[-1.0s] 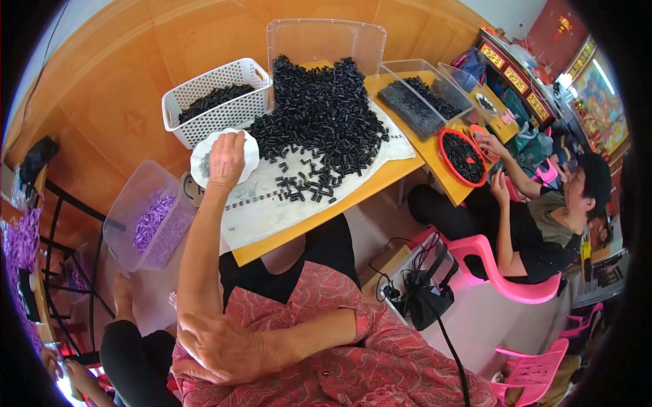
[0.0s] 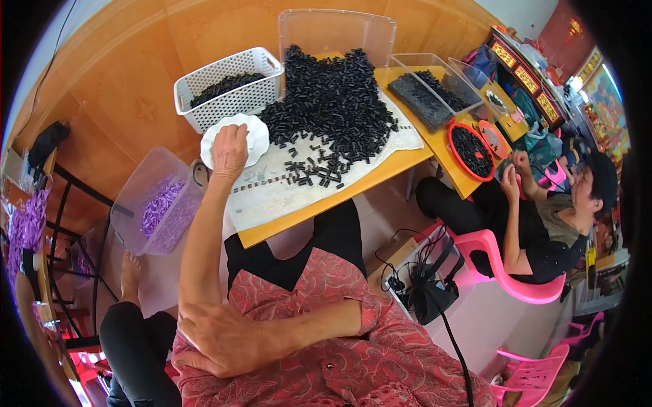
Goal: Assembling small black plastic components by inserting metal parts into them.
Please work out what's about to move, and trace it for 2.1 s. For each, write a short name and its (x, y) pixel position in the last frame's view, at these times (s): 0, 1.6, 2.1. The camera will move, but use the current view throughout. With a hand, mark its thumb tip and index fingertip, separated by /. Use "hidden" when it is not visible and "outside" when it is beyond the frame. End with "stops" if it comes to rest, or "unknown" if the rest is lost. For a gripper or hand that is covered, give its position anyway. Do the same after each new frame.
left hand: (245, 135)/(245, 127) (351, 204)/(353, 196) (319, 217)/(317, 211)
right hand: (183, 360)/(193, 335) (201, 350)/(214, 326) (264, 239)/(268, 237)

